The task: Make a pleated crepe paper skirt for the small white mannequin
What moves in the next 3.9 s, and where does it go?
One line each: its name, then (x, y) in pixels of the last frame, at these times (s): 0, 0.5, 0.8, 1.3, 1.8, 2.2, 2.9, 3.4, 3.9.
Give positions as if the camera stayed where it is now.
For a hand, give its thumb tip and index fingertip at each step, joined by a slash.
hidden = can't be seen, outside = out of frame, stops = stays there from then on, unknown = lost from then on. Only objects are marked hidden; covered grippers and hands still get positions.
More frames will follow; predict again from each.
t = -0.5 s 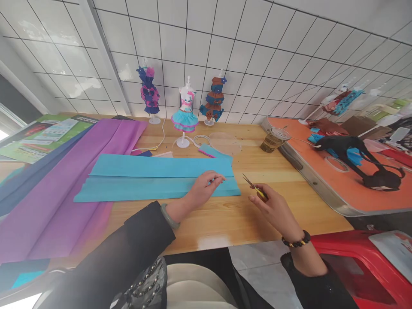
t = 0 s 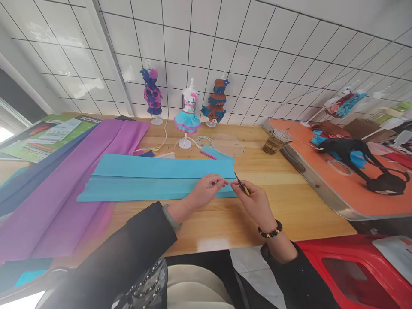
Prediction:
small black and yellow thread snips: (243, 185) (257, 175) (272, 166) (269, 166) (274, 170) (252, 190) (250, 197) stops
left hand: (226, 181)/(229, 188) (219, 176)/(225, 181) (220, 178)/(226, 178) (219, 178)/(225, 176) (219, 184)/(220, 180) (220, 188)/(219, 186) (219, 186)/(218, 187) (227, 196)/(232, 194) (228, 204)/(232, 199)
right hand: (234, 185)/(230, 185) (247, 178)/(247, 181) (268, 170)/(274, 177) (265, 170)/(276, 175) (273, 176)/(275, 183) (254, 193)/(256, 194) (252, 199)/(255, 198) (250, 200)/(252, 197) (250, 200)/(251, 197)

